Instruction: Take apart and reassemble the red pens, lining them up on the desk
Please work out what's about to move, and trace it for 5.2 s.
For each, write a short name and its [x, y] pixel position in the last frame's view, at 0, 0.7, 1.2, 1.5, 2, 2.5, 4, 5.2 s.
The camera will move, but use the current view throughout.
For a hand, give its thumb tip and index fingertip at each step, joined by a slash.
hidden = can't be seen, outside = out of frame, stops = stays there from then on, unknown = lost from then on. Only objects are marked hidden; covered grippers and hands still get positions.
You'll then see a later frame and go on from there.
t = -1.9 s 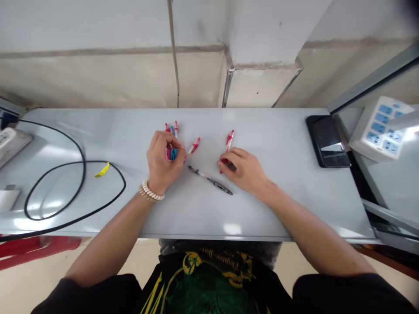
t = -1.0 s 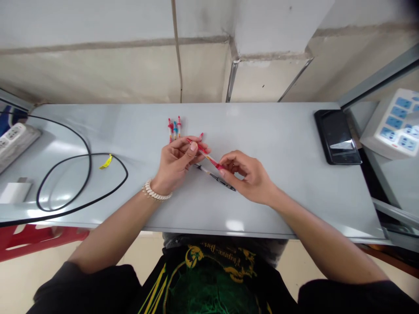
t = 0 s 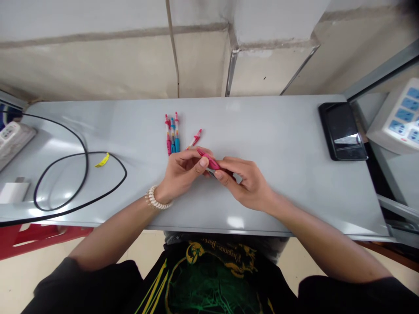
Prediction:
red pen with clear barrel: [215, 167] [233, 160] [202, 160] [200, 163] [201, 162] [202, 160] [206, 147] [213, 151]
left hand: [210, 158]/[214, 157] [213, 165]/[222, 157] [190, 142]/[193, 144] [195, 146]/[194, 148] [198, 147]/[198, 149] [199, 146]/[199, 150] [199, 132]/[202, 136] [206, 136]/[203, 143]
right hand: [214, 173]/[213, 178] [226, 164]/[230, 161] [215, 172]/[209, 170] [210, 182]/[218, 194] [211, 178]/[223, 194] [210, 173]/[220, 190] [216, 160]/[216, 155] [226, 159]/[215, 154]

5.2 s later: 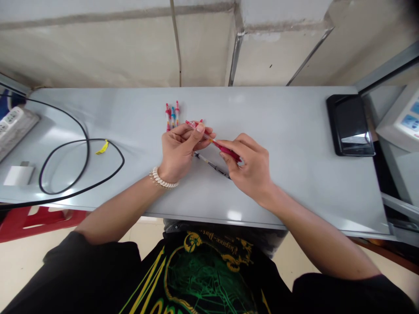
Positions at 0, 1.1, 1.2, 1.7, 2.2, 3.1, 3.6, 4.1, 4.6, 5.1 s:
red pen with clear barrel: [212, 140] [216, 135] [215, 136] [214, 136] [214, 138] [209, 134] [209, 135] [209, 137] [183, 136] [161, 133]
left hand: [206, 124]/[203, 132] [187, 113]/[190, 119] [189, 115]/[191, 120] [191, 113]/[193, 120] [206, 126]/[198, 130] [198, 121]/[192, 127] [199, 120]/[192, 127] [200, 120]/[193, 127] [165, 95]/[178, 109] [131, 90]/[143, 109]
right hand: [226, 150]/[214, 145] [238, 141]/[224, 138] [236, 142]/[223, 139] [235, 145]/[220, 139] [235, 146]/[229, 150] [233, 143]/[237, 132] [228, 147]/[227, 148] [226, 150]/[221, 145] [216, 158]/[215, 156] [220, 158]/[216, 159]

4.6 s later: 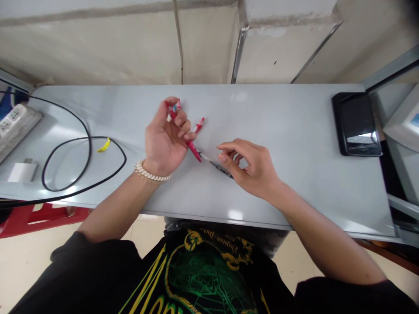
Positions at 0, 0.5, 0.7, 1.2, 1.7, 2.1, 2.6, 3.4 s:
red pen with clear barrel: [185, 134] [163, 131] [161, 129] [166, 121] [161, 105] [184, 133] hidden hidden
bunch of red and blue pens: [175, 112] [175, 112] [175, 112] [175, 112] [175, 112] [175, 112] [177, 124] [170, 128]
left hand: [167, 92]/[180, 107] [133, 87]/[145, 107] [138, 94]/[144, 106] [148, 86]/[150, 99] [178, 98]/[178, 105] [194, 132]/[186, 136] [173, 112]/[167, 116] [179, 129]/[169, 128]
right hand: [219, 157]/[217, 155] [222, 157]/[218, 158] [221, 158]/[217, 159] [217, 172]/[211, 164] [221, 171]/[215, 169] [220, 171]/[214, 168] [220, 171]/[214, 167] [217, 177]/[210, 168]

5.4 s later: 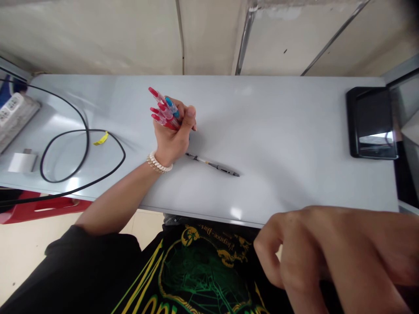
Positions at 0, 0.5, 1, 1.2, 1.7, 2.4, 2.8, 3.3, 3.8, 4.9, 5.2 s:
bunch of red and blue pens: [172, 119] [171, 118] [174, 118] [177, 114] [175, 126] [248, 112] [246, 122] [246, 119] [249, 118] [241, 124] [237, 123]
red pen with clear barrel: hidden hidden hidden hidden hidden hidden hidden hidden hidden [251, 118] [251, 104]
left hand: [195, 107]/[181, 117] [196, 111]/[182, 118] [200, 111]/[186, 121] [205, 115]/[189, 123] [191, 107]/[196, 134] [227, 152]/[223, 121] [225, 155]/[226, 147] [225, 155]/[227, 152] [224, 152]/[226, 150] [235, 155]/[237, 131] [219, 131]/[220, 116]

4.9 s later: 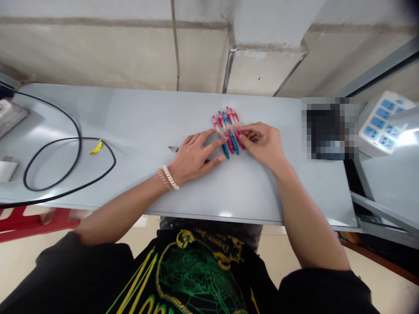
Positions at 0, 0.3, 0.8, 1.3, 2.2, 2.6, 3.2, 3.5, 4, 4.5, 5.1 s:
black pen: [182, 151] [182, 151] [182, 151] [198, 165] stops
red pen with clear barrel: [236, 128] [236, 117] [184, 123] [197, 127] [210, 136] [214, 149] [209, 141] [207, 141] [207, 139] [206, 137] [207, 135]
left hand: [224, 159]/[226, 139] [211, 138]/[211, 126] [201, 124]/[206, 135] [205, 126]/[207, 132] [214, 141]/[215, 139] [218, 153]/[210, 147] [199, 126]/[202, 130] [201, 126]/[201, 132] [196, 121]/[198, 128] [193, 118]/[196, 126] [192, 116]/[194, 124]
right hand: [240, 137]/[236, 132] [238, 129]/[241, 126] [206, 161]/[206, 152] [219, 169]/[203, 166] [219, 153]/[225, 141] [221, 145]/[219, 150] [215, 149]/[218, 164] [219, 150]/[212, 147] [216, 150]/[208, 139] [220, 152]/[211, 145] [221, 147]/[215, 142]

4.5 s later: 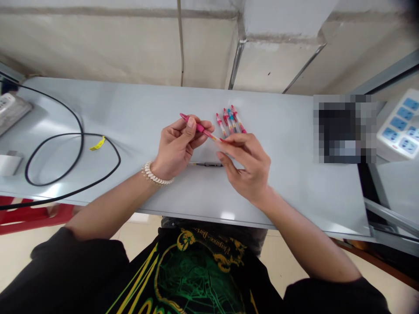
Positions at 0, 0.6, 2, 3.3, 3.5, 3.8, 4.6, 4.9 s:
red pen with clear barrel: [211, 135] [211, 134] [209, 137] [209, 138] [210, 139] [210, 140] [208, 142] [208, 144]
right hand: [224, 152]/[216, 144] [226, 146]/[220, 141] [220, 151]/[217, 148] [218, 152]/[217, 146] [217, 153]/[216, 147] [216, 154]/[216, 148] [215, 157]/[215, 152] [216, 159]/[214, 154]

